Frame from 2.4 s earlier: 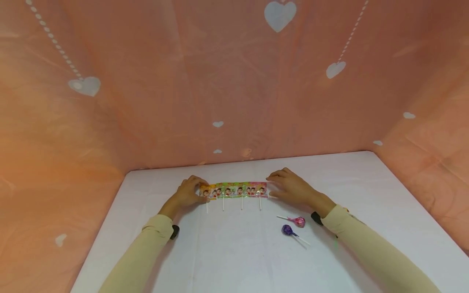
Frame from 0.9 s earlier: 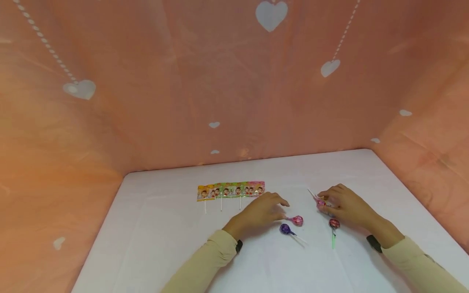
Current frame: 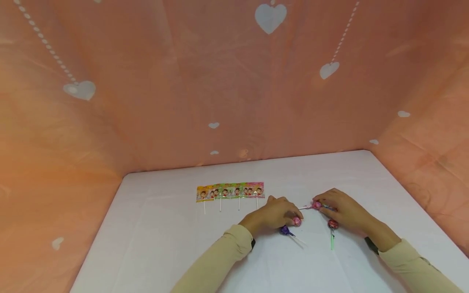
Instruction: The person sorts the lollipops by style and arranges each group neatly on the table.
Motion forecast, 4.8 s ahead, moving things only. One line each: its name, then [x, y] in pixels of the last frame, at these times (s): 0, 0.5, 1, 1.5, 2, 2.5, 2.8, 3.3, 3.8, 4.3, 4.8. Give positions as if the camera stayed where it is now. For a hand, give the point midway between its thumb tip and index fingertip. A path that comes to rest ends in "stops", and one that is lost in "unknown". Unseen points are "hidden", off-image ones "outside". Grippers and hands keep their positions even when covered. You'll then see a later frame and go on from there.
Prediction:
round pink lollipop: [296, 221] [283, 213] [257, 210] [217, 210] [197, 215] [195, 218] stops
round pink lollipop: [317, 205] [316, 205] [316, 206] [316, 206] [316, 205] [316, 204] [315, 204] [315, 205] [316, 203] [313, 199] [299, 193]
left hand: [297, 222] [285, 215] [257, 211] [218, 209] [195, 214] [193, 218] stops
right hand: [314, 205] [313, 206] [312, 206] [312, 206] [312, 206] [312, 205] [311, 206] [311, 206] [312, 205] [310, 200] [296, 193]

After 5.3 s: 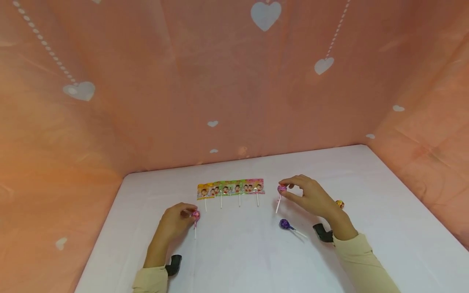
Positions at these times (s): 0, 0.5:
round pink lollipop: [281, 189] [255, 196]
right hand: [278, 189] [253, 195]

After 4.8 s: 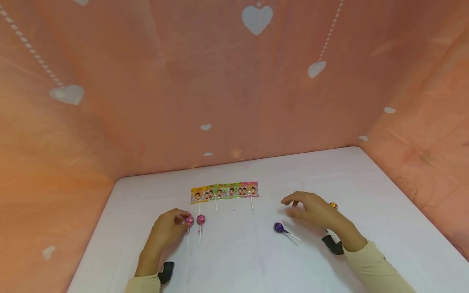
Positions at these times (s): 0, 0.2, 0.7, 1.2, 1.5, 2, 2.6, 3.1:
round purple lollipop: [278, 228] [278, 228] [279, 228] [277, 219] [271, 214] [254, 208] [248, 208] [238, 208]

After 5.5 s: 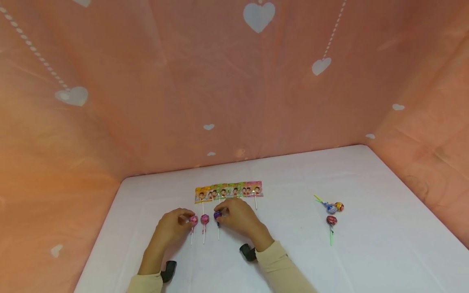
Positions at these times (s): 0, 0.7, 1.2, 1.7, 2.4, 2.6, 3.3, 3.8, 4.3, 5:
round orange lollipop with green stick: [339, 207] [339, 207] [339, 207] [339, 207] [339, 207] [339, 207] [339, 207] [339, 207] [339, 202] [341, 195]
right hand: [213, 216] [211, 216] [211, 217] [211, 216] [232, 211] [251, 207] [332, 190] [338, 197] [332, 201] [338, 195]

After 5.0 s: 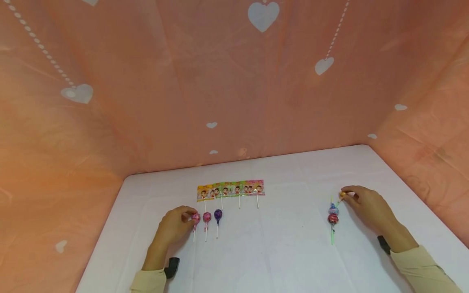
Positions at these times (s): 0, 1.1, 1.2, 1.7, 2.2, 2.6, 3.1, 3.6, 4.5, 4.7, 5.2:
round orange lollipop with green stick: [342, 195] [342, 189] [342, 188] [325, 189] [293, 191] [271, 196] [251, 203] [234, 210] [230, 213] stops
right hand: [340, 196] [338, 188] [338, 188] [322, 190] [290, 192] [267, 196] [246, 203] [229, 210] [225, 211] [232, 209] [281, 208]

